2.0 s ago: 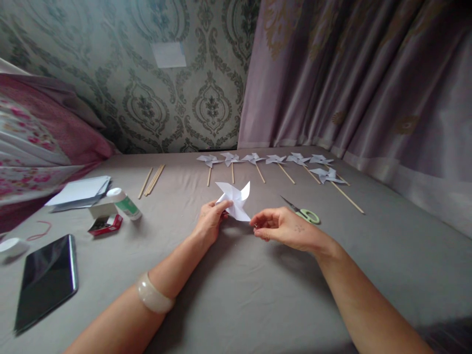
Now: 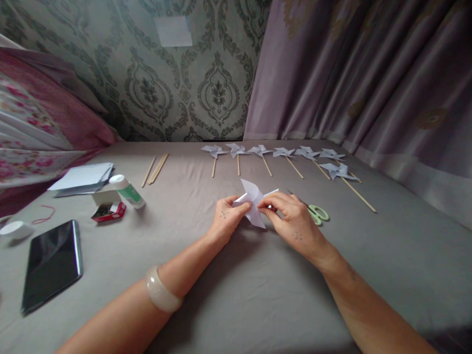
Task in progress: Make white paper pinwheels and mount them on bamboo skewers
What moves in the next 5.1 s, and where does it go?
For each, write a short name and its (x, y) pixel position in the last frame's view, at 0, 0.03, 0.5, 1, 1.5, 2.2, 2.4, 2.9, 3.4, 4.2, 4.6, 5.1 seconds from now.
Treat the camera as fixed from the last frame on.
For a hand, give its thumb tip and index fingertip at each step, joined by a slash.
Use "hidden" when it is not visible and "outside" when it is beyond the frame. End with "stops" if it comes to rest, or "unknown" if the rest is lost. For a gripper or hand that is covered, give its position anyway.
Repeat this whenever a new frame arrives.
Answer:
left hand: (253, 205)/(252, 208) (253, 206)/(252, 209) (256, 207)/(256, 208) (259, 207)/(259, 206) (259, 207)/(259, 206) (259, 207)/(259, 206) (259, 206)/(258, 208) (260, 207)/(259, 208) (260, 207)/(258, 206) (263, 206)/(256, 207) (260, 207)/(255, 208) (257, 206)/(255, 207)

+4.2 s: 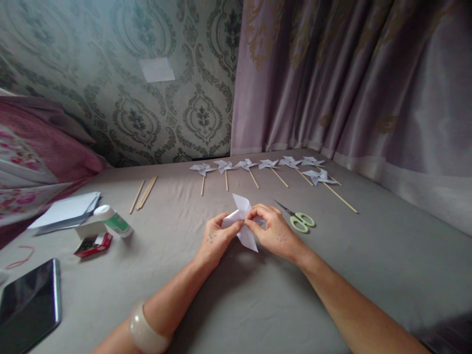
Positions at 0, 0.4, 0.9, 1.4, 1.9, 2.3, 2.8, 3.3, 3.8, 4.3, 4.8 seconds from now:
right hand: (245, 220)/(249, 224) (245, 221)/(248, 226) (246, 223)/(246, 225) (246, 222)/(246, 225) (247, 222)/(249, 225) (247, 220)/(249, 224) (247, 220)/(248, 224) (247, 221)/(247, 224) (246, 221)/(247, 224) (248, 219)/(251, 199) (249, 220)/(246, 218)

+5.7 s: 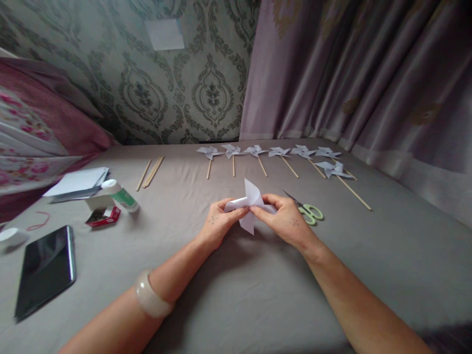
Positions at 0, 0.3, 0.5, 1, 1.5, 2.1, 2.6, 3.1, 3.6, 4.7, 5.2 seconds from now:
white paper pinwheel: (249, 206) (251, 208) (250, 210) (255, 204) (251, 205) (250, 207) (249, 208) (251, 206) (253, 206) (291, 178) (274, 141)
bamboo skewer: (155, 172) (155, 172) (155, 172) (155, 172) (155, 172) (157, 170) (165, 182) (178, 212) (180, 213) (258, 175) (242, 137)
left hand: (251, 209)/(248, 208) (252, 211)/(248, 210) (251, 213)/(248, 210) (198, 179)/(201, 179) (160, 175)/(160, 169) (157, 173)/(159, 172) (170, 185)/(172, 182) (179, 215)/(182, 203) (191, 191)/(187, 192) (264, 152)/(267, 154) (254, 144)/(256, 142)
right hand: (251, 207)/(250, 202) (250, 210)/(252, 207) (250, 212)/(251, 210) (257, 202)/(255, 200) (254, 203)/(250, 204) (253, 204)/(250, 206) (251, 206)/(248, 206) (253, 205)/(251, 203) (255, 205)/(253, 203) (300, 183)/(304, 176) (281, 146)/(289, 136)

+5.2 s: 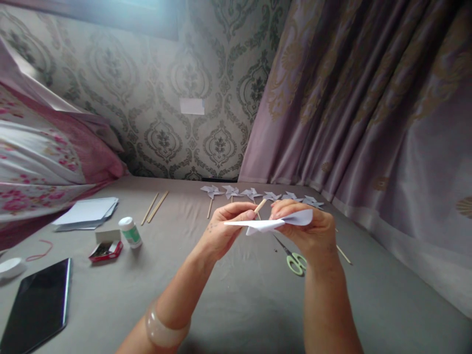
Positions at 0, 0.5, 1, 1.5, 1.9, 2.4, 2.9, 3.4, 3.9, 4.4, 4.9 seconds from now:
white paper pinwheel: (268, 223) (260, 227) (261, 227) (261, 226) (261, 215) (254, 207) (252, 208) (248, 209) (249, 209) (238, 200) (233, 198)
bamboo skewer: (249, 217) (254, 215) (255, 217) (256, 217) (255, 213) (240, 225) (234, 239) (235, 236) (235, 237) (230, 230) (226, 228)
left hand: (255, 215)/(256, 210) (251, 219)/(253, 215) (252, 220)/(254, 216) (251, 221)/(255, 219) (251, 219)/(254, 217) (248, 217)/(250, 215) (251, 227)/(253, 225) (240, 245)/(240, 243) (236, 252)/(238, 250) (232, 247)/(233, 246) (229, 244)/(229, 243)
right hand: (272, 227)/(277, 222) (266, 226)/(266, 222) (267, 225)/(267, 221) (266, 224)/(268, 220) (262, 218)/(261, 211) (255, 210)/(253, 205) (253, 209)/(252, 207) (250, 209)/(249, 207) (250, 209)/(250, 207) (263, 201)/(259, 197) (247, 228)/(236, 226)

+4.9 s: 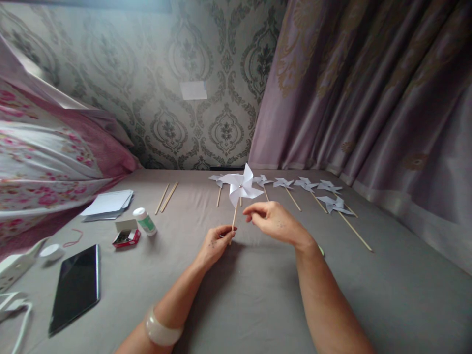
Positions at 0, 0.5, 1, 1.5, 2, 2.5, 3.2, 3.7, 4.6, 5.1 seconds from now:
white paper pinwheel: (241, 186) (244, 187) (244, 187) (244, 187) (243, 187) (245, 188) (222, 181) (231, 187) (310, 182) (310, 192)
bamboo skewer: (235, 216) (236, 217) (236, 217) (236, 216) (236, 217) (237, 216) (228, 209) (239, 216) (317, 208) (320, 216)
small metal thumbtack: (241, 186) (244, 187) (244, 187) (244, 187) (243, 187) (245, 189) (222, 181) (230, 187) hidden hidden
left hand: (238, 232)/(239, 231) (239, 233)/(240, 232) (239, 233)/(239, 231) (239, 232)/(240, 232) (239, 233)/(240, 232) (239, 234)/(240, 233) (238, 228)/(236, 223) (250, 238)/(247, 234) stops
right hand: (255, 216)/(244, 215) (259, 213)/(251, 211) (266, 207)/(259, 201) (268, 204)/(264, 196) (261, 209)/(256, 206) (269, 221)/(260, 215) (233, 237)/(234, 240) (249, 244)/(246, 246) (325, 228)/(320, 228) (330, 234)/(325, 235)

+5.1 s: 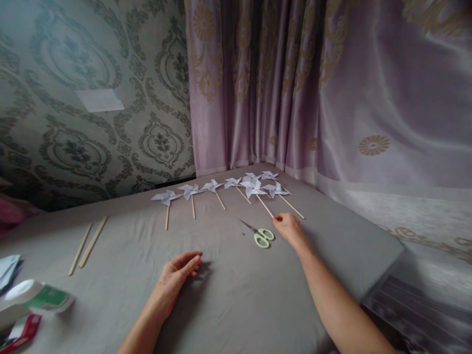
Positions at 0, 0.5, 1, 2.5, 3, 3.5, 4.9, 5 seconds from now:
left hand: (202, 257)/(202, 255) (203, 257)/(203, 256) (202, 257)/(203, 256) (204, 258)/(204, 256) (203, 258)/(204, 256) (204, 258)/(205, 258) (205, 262)/(203, 266) (205, 262)/(203, 266)
right hand: (276, 219)/(273, 221) (276, 220)/(274, 221) (276, 220)/(274, 222) (278, 220)/(277, 222) (278, 220)/(277, 222) (267, 222)/(267, 224) (264, 244)/(265, 239) (264, 244)/(266, 239)

